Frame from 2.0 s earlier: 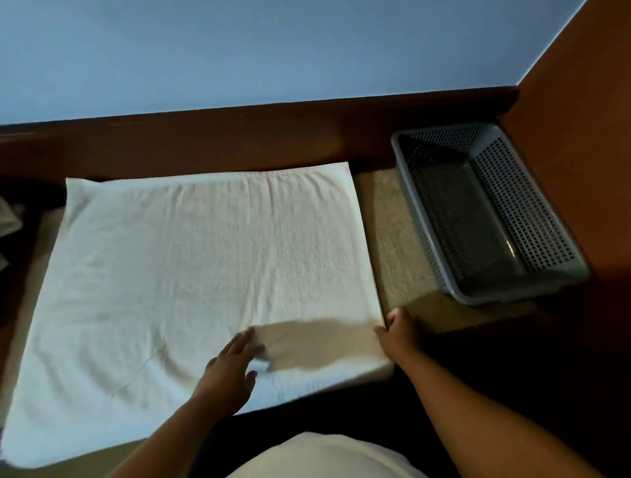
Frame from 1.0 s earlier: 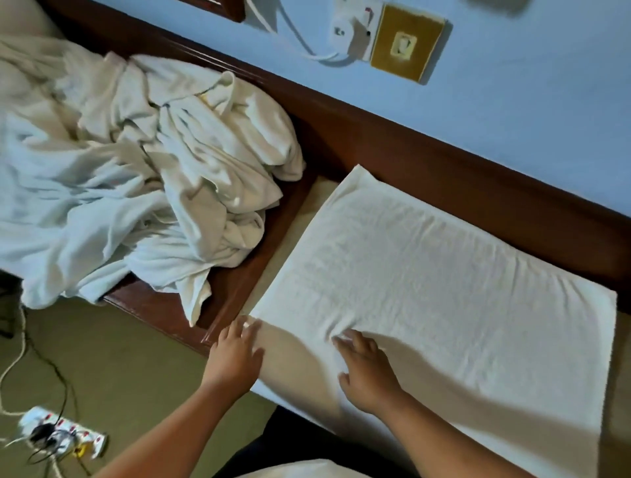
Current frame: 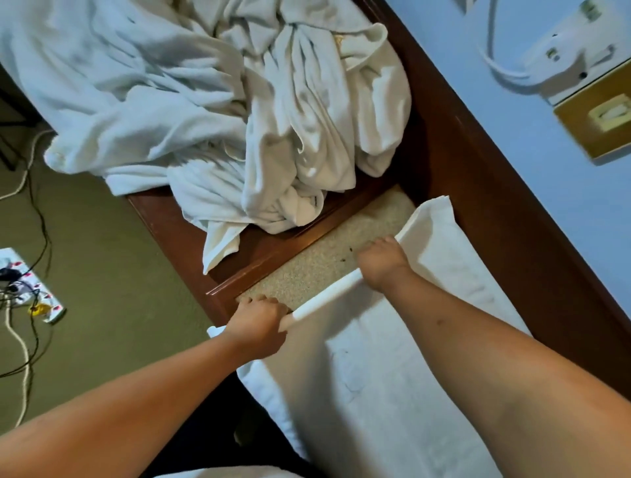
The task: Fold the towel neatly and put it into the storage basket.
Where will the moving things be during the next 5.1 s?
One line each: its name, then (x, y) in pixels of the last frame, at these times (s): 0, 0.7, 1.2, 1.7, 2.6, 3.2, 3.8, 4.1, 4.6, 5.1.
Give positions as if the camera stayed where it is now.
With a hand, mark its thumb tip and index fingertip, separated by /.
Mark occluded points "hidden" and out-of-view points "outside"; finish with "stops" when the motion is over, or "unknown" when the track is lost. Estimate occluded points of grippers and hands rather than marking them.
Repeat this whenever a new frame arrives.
white towel with gold hotel lettering: (385, 360) (428, 432) (448, 452) (428, 477) outside (449, 451) (454, 430) (453, 431) (447, 447) (418, 426)
left hand: (286, 326)/(288, 314) outside (301, 469)/(280, 440) outside outside/(304, 460) (376, 446)/(385, 408) (481, 343)/(481, 302) (465, 360)/(467, 320) (402, 436)/(407, 380) (449, 393)/(468, 357)
right hand: (370, 262)/(361, 257) (510, 441)/(521, 407) outside outside outside (411, 448)/(433, 416) (496, 358)/(524, 355) (495, 378)/(523, 367) (466, 435)/(478, 437) (527, 374)/(531, 373)

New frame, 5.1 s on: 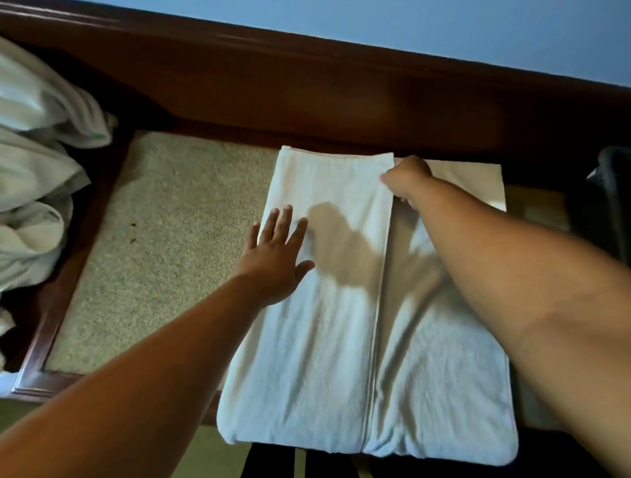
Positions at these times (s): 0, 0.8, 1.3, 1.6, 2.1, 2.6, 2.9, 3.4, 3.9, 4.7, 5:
white towel with gold hotel lettering: (373, 301) (372, 304) (376, 321) (373, 322) (374, 324) (371, 320) (371, 308) (371, 304) (376, 322) (320, 338) (315, 340)
left hand: (311, 258)/(301, 214) (244, 424)/(255, 377) (242, 416)/(251, 388) (233, 407)/(245, 400) (228, 413)/(242, 395) (266, 411)/(289, 371) (288, 422)/(321, 384) (312, 430)/(334, 378) (301, 430)/(308, 392) (181, 470)/(197, 418) (216, 471)/(228, 427)
right hand: (383, 177)/(394, 172) (351, 421)/(367, 400) (350, 469)/(368, 469) (342, 469)/(362, 470) (366, 462)/(375, 447) (402, 426)/(407, 412) (473, 421)/(518, 426) (501, 424)/(511, 430) (491, 443)/(517, 423) outside/(251, 440) (344, 473)/(330, 432)

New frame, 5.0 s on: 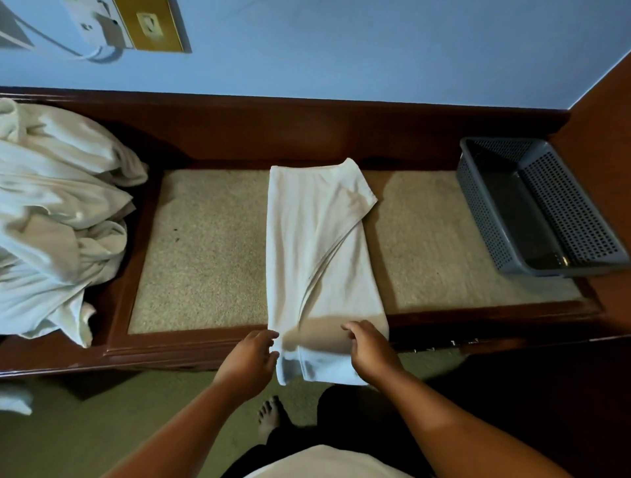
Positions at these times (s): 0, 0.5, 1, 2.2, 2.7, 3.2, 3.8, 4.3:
white towel with gold hotel lettering: (321, 268) (321, 257) (318, 271) (313, 272) (317, 263) (317, 263) (322, 253) (315, 250)
left hand: (276, 353)/(276, 333) (329, 364)/(315, 371) (304, 396)/(297, 396) (290, 394)/(291, 394) (280, 316)/(277, 319) (314, 306)/(301, 279) (304, 212)/(305, 198) (285, 174)/(281, 182)
right hand: (358, 342)/(343, 326) (370, 369)/(376, 355) (368, 398)/(368, 400) (360, 388)/(377, 366) (381, 326)/(382, 311) (379, 254)/(377, 240) (363, 194)/(374, 185) (334, 192)/(327, 177)

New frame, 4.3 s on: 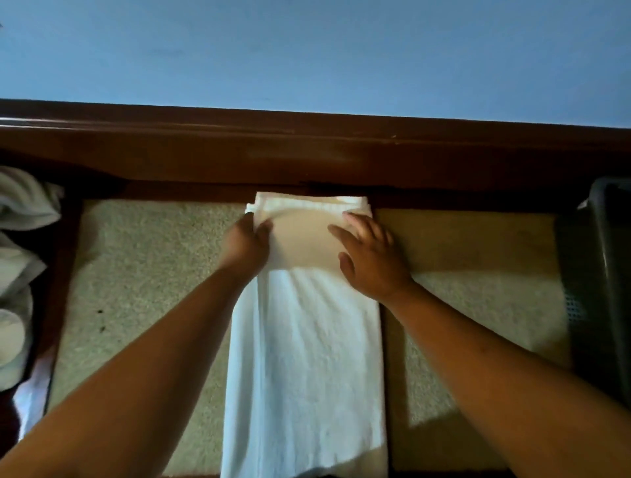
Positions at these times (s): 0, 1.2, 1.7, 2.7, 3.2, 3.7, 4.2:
white towel with gold hotel lettering: (308, 335) (304, 358) (303, 346) (302, 416) outside outside outside
left hand: (267, 221)/(263, 227) outside outside outside outside outside outside
right hand: (344, 256)/(335, 227) outside outside outside outside outside outside

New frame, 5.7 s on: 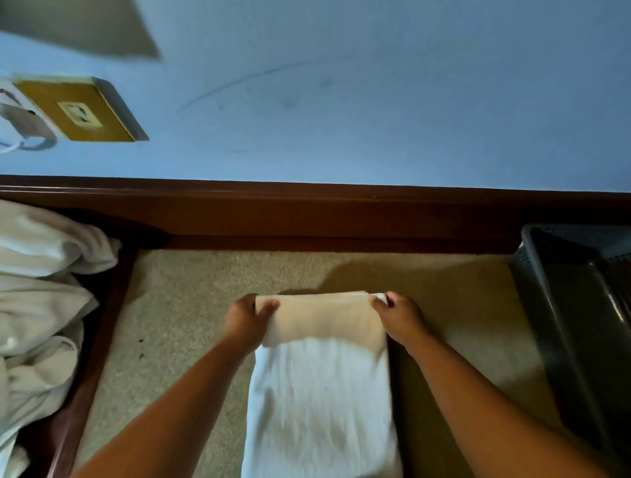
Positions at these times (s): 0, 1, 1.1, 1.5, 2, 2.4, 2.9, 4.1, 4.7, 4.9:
white towel with gold hotel lettering: (321, 384) (298, 319) (286, 323) (277, 350) (278, 356) (277, 361) (281, 391) (595, 359) outside outside
left hand: (275, 300)/(268, 309) (244, 356)/(233, 321) (236, 405)/(235, 372) (224, 440)/(210, 429) (229, 432)/(222, 442) (228, 438)/(218, 436) outside/(232, 467) (564, 356)/(556, 330) outside outside
right hand: (372, 297)/(381, 298) (381, 348)/(376, 308) (365, 387)/(365, 354) (338, 423)/(348, 403) (334, 412)/(342, 418) (335, 415)/(344, 418) (334, 459)/(337, 443) outside outside outside

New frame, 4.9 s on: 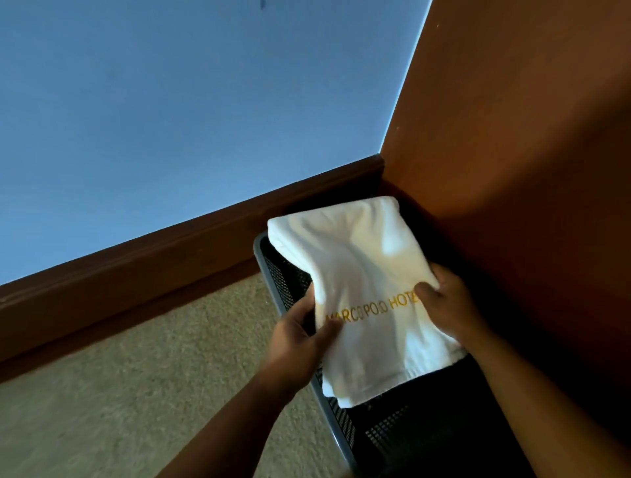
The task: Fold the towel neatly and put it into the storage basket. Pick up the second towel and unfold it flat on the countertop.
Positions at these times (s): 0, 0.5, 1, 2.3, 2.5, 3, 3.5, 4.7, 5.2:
white towel with gold hotel lettering: (367, 298) (362, 319) (362, 319) (362, 319) (362, 319) (362, 319) hidden hidden hidden
left hand: (341, 322)/(334, 296) (342, 322)/(333, 295) (330, 321)/(322, 269) outside/(174, 467) outside outside unknown
right hand: (418, 287)/(408, 271) (385, 318)/(379, 284) (365, 292)/(357, 243) (295, 450)/(300, 403) outside outside unknown

